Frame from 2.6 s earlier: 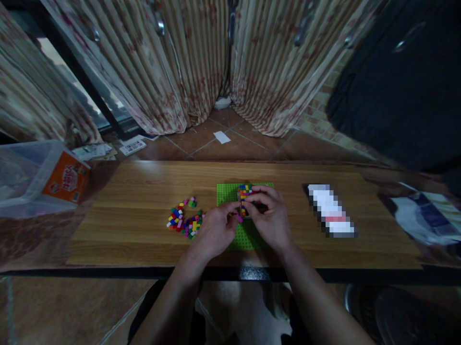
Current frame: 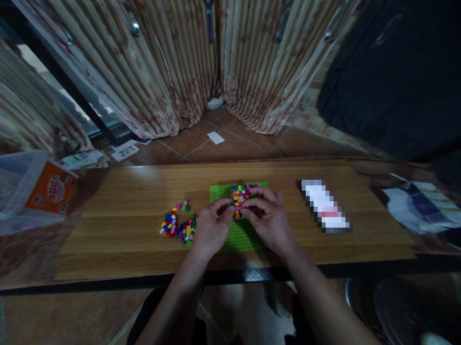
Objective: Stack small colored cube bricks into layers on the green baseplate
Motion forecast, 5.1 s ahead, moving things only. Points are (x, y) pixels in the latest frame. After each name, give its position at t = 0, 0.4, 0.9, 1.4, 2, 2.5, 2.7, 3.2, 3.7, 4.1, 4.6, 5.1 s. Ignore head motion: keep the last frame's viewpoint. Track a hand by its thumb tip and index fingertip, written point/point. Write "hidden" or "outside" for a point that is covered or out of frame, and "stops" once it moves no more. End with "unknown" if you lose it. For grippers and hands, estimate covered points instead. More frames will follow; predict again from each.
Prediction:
pale pink cube brick: hidden hidden hidden hidden hidden hidden hidden hidden (192, 231) (241, 205) (249, 202) (245, 203)
left hand: (233, 208)/(235, 202) (235, 207)/(236, 201) (234, 207)/(237, 201) (238, 205)/(238, 201) (231, 202)/(233, 200) (175, 189)/(178, 188) (170, 190)/(172, 189) (165, 193)/(166, 191) (177, 194)/(178, 192) (213, 207)/(216, 203) (232, 208)/(236, 206) (233, 207)/(238, 204)
right hand: (243, 208)/(241, 206) (245, 206)/(244, 206) (247, 206)/(245, 207) (247, 206)/(244, 208) (249, 205)/(245, 207) (206, 239)/(199, 243) (194, 247)/(190, 247) (189, 243)/(188, 245) (196, 232)/(190, 230) (244, 209)/(239, 205) (255, 207)/(248, 203) (251, 207)/(241, 205)

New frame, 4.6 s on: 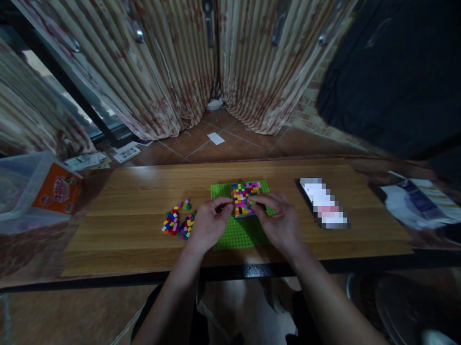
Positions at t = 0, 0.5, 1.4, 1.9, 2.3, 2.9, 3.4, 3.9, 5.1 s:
lime green cube brick: hidden hidden hidden hidden hidden hidden hidden (237, 217) (251, 202)
left hand: (232, 206)/(236, 204) (233, 205)/(238, 202) (233, 205)/(238, 202) (232, 206)/(236, 203) (200, 202)/(207, 199) (184, 209)/(188, 205) (208, 204)/(206, 205) (238, 219)/(240, 221) (232, 204)/(229, 207)
right hand: (255, 205)/(248, 201) (251, 205)/(241, 203) (252, 204)/(247, 204) (251, 207)/(245, 206) (253, 208)/(246, 207) (253, 206)/(244, 204) (246, 209)/(240, 201) (241, 222)/(232, 217) (255, 204)/(247, 204)

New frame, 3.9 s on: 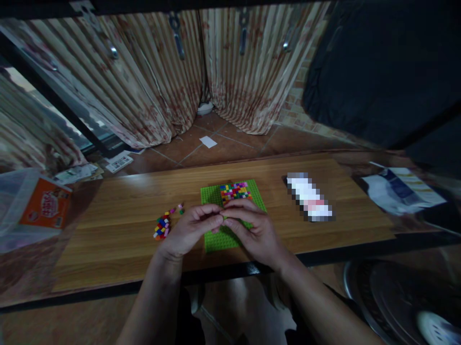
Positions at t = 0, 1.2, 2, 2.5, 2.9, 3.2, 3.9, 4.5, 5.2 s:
lime green cube brick: (223, 218) (238, 202) hidden hidden hidden hidden hidden hidden hidden
small pinkish cube brick: hidden hidden hidden hidden hidden hidden (229, 213) (252, 197) (245, 200)
left hand: (223, 219)/(227, 221) (219, 206)/(218, 208) (210, 201)/(210, 204) (189, 200)/(191, 200) (174, 209)/(182, 206) (179, 208)/(185, 208) (228, 213)/(226, 206) (210, 199)/(209, 199) (208, 199)/(205, 199)
right hand: (227, 222)/(217, 217) (243, 203)/(235, 204) (240, 195)/(245, 184) (238, 197)/(245, 183) (247, 193)/(250, 184) (249, 193)/(250, 185) (232, 218)/(221, 210) (255, 199)/(252, 198) (246, 202)/(246, 200)

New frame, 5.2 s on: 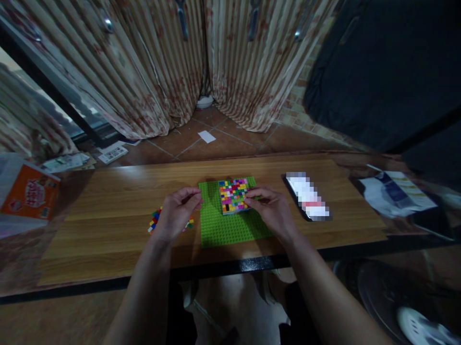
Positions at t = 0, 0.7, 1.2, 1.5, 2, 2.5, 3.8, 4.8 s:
pink cube brick: hidden hidden hidden hidden (186, 227) (208, 213) (251, 194) (249, 194)
left hand: (206, 195)/(203, 195) (203, 197)/(201, 196) (185, 194)/(186, 193) (179, 195)/(180, 193) (170, 197)/(173, 195) (179, 196)/(181, 195) (204, 198)/(207, 198) (203, 199)/(206, 198)
right hand: (244, 199)/(245, 198) (243, 199)/(246, 194) (225, 208)/(221, 209) (193, 225)/(184, 226) (185, 230)/(182, 229) (210, 215)/(205, 216) (252, 196)/(249, 193) (248, 196)/(250, 191)

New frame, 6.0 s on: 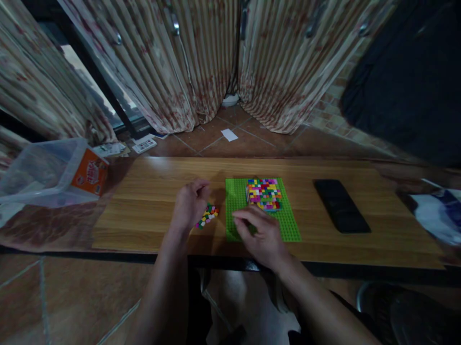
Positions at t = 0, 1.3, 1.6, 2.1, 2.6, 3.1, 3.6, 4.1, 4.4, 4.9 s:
orange cube brick: hidden (247, 205) (286, 194) (281, 196) (280, 196) (279, 196) (280, 196) hidden hidden hidden
left hand: (208, 188)/(212, 186) (211, 191)/(215, 192) (219, 192)/(221, 193) (222, 191)/(224, 192) (221, 192)/(224, 193) (222, 193)/(224, 194) (222, 193)/(225, 195) (215, 191)/(218, 192) (202, 189)/(205, 187) (202, 192)/(206, 190)
right hand: (239, 219)/(229, 218) (250, 209)/(241, 203) (287, 197)/(283, 193) (284, 198)/(281, 197) (283, 199)/(281, 197) (280, 200)/(280, 194) (281, 199)/(282, 192) (284, 194)/(288, 189) (246, 214)/(241, 210) (213, 216)/(208, 215)

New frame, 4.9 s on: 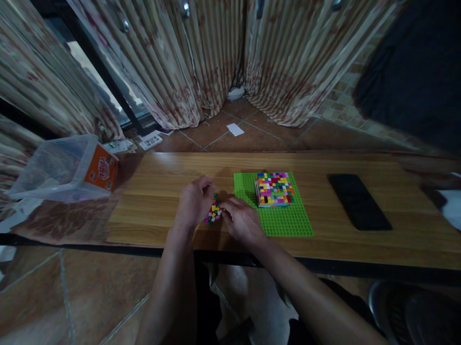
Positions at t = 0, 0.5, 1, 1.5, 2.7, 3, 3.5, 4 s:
yellow cube brick: hidden (243, 201) (259, 202) (269, 197) (293, 193) (294, 194) hidden hidden
left hand: (212, 188)/(215, 185) (238, 194)/(239, 191) (260, 201)/(260, 195) (269, 200)/(266, 194) (242, 184)/(239, 183) (238, 183)/(234, 182) (202, 185)/(201, 182) (209, 195)/(219, 193)
right hand: (223, 211)/(218, 210) (243, 204)/(237, 192) (260, 204)/(258, 185) (274, 199)/(267, 200) (295, 195)/(296, 192) (295, 195)/(297, 192) (295, 196)/(296, 193) (300, 190)/(303, 191)

